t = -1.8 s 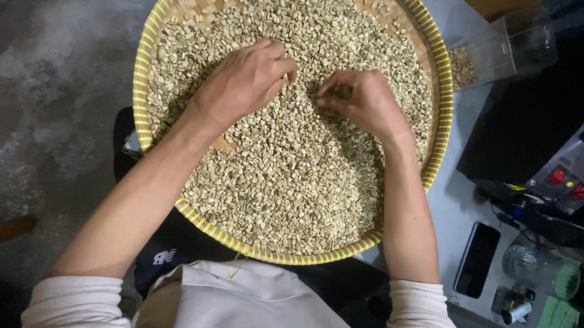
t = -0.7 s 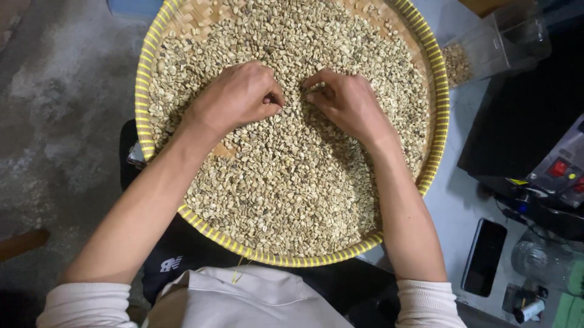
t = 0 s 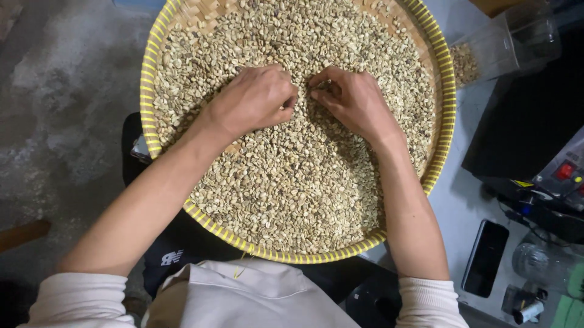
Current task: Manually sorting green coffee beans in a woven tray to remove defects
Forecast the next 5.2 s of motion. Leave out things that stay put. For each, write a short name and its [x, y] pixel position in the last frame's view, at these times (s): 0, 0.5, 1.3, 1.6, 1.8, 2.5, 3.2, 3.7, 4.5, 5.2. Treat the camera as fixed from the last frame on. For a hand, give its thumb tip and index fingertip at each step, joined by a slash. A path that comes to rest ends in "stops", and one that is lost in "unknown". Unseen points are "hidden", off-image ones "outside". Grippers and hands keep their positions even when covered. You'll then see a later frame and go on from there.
single coffee bean: hidden hidden [308, 114] [321, 101] [323, 95] [332, 76] hidden hidden hidden hidden
left hand: [289, 116]/[278, 114] [292, 107]/[283, 108] [294, 106]/[289, 105] [291, 98]/[291, 99] [299, 90]/[295, 92] [328, 80]/[319, 62] [294, 93]/[301, 108] [284, 63]/[290, 65] [279, 73]/[277, 83] [298, 77]/[292, 77]
right hand: [313, 101]/[310, 89] [322, 104]/[318, 96] [315, 117]/[309, 118] [329, 96]/[322, 109] [337, 85]/[334, 97] [336, 78]/[341, 97] [353, 66]/[336, 70] [326, 92]/[320, 85] [329, 91]/[329, 88] [328, 96]/[326, 93]

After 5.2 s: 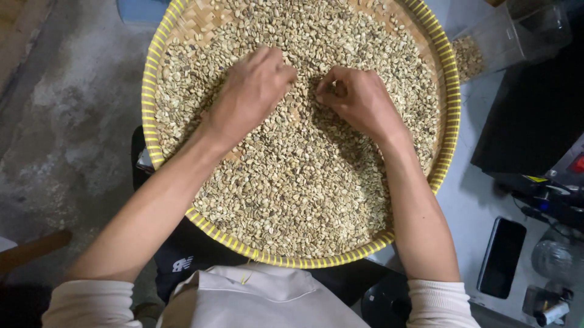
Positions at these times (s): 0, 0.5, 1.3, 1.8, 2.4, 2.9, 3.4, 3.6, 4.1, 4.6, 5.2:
left hand: [290, 82]/[284, 83] [296, 110]/[292, 107] [289, 92]/[289, 84] [287, 97]/[288, 85] [292, 92]/[291, 76] [290, 81]/[294, 75] [294, 91]/[290, 85] [295, 90]/[302, 80] [287, 84]/[292, 84] [288, 99]/[295, 93] [293, 110]/[295, 102]
right hand: [323, 99]/[320, 96] [330, 98]/[334, 91] [334, 76]/[331, 104] [350, 84]/[349, 79] [334, 97]/[341, 92] [326, 129]/[330, 119] [332, 98]/[331, 96] [342, 85]/[342, 78] [349, 80]/[343, 73] [331, 110]/[316, 108] [333, 102]/[324, 97]

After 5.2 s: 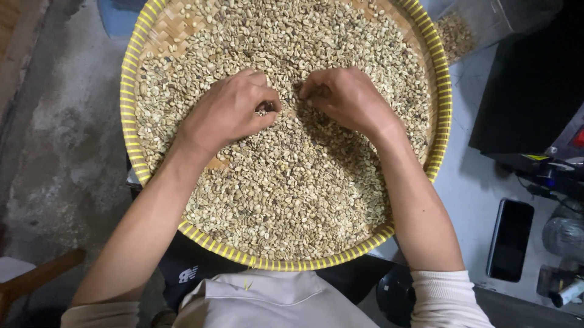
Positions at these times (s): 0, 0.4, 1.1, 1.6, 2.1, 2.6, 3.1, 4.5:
small handful of defective coffee beans: hidden hidden hidden hidden [354, 60] [384, 44] hidden hidden
left hand: [273, 115]/[275, 105] [276, 113]/[274, 107] [272, 102]/[284, 97] [280, 96]/[276, 85] [269, 98]/[281, 92] [276, 98]/[284, 88] [276, 104]/[285, 96] [274, 111]/[281, 96]
right hand: [313, 102]/[303, 97] [308, 104]/[301, 101] [340, 41]/[351, 76] [296, 128]/[313, 139] [376, 22]/[348, 21] [393, 18]/outside [443, 5]/[443, 37] outside

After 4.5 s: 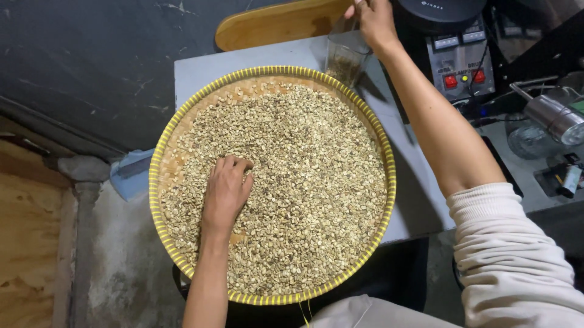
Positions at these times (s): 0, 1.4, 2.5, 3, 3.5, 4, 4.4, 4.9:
handful of green coffee beans: hidden [259, 152] [256, 157] [279, 159] hidden hidden hidden hidden
left hand: [251, 176]/[251, 165] [238, 158]/[252, 156] [259, 165]/[239, 147] [238, 154]/[250, 148] [251, 156]/[260, 162] [258, 172]/[256, 166] [279, 195]/[275, 190] [264, 172]/[263, 170]
right hand: outside/[349, 16] [279, 133]/[273, 143] [258, 173]/[248, 145] [285, 162]/[266, 158] [277, 164]/[269, 164] [283, 168]/[280, 165] [289, 166]/[283, 164] [284, 176]/[286, 175]

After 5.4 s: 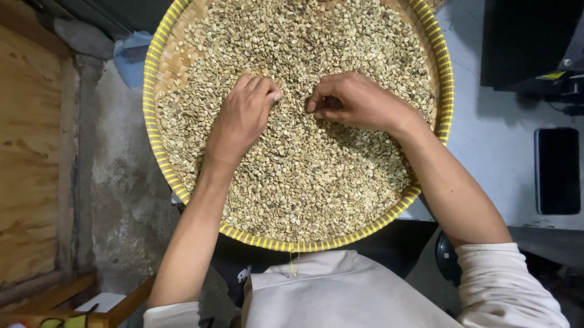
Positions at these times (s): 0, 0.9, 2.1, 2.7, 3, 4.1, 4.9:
left hand: [276, 97]/[277, 101] [276, 93]/[271, 87] [313, 127]/[315, 115] [316, 134]/[318, 122] [313, 114]/[312, 110] [288, 114]/[284, 105] [288, 116]/[285, 107]
right hand: [317, 116]/[316, 112] [313, 131]/[314, 124] [339, 67]/[332, 64] [329, 87]/[326, 93] [326, 93]/[326, 100] [313, 134]/[317, 133] [310, 152]/[309, 145]

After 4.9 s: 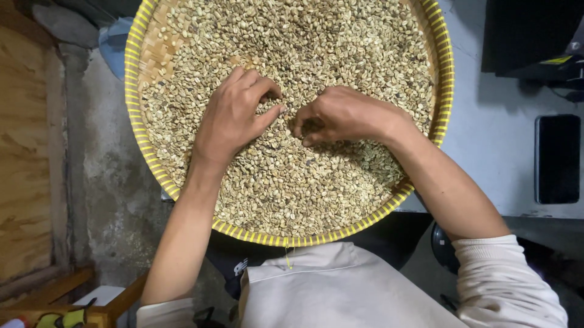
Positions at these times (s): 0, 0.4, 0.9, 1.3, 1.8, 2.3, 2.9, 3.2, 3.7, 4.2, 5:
left hand: [280, 106]/[277, 97] [280, 104]/[277, 93] [290, 118]/[288, 109] [301, 100]/[295, 96] [276, 93]/[282, 77] [266, 91]/[269, 86] [269, 112]/[270, 108] [286, 105]/[291, 98] [278, 99]/[284, 80] [280, 103]/[284, 96] [289, 94]/[293, 91]
right hand: [304, 145]/[303, 137] [308, 103]/[304, 100] [312, 92]/[311, 89] [306, 105]/[305, 107] [314, 83]/[328, 107] [307, 116]/[300, 118] [327, 82]/[315, 81] [324, 88]/[314, 92] [332, 83]/[314, 81] [330, 84]/[317, 79] [321, 88]/[314, 87]

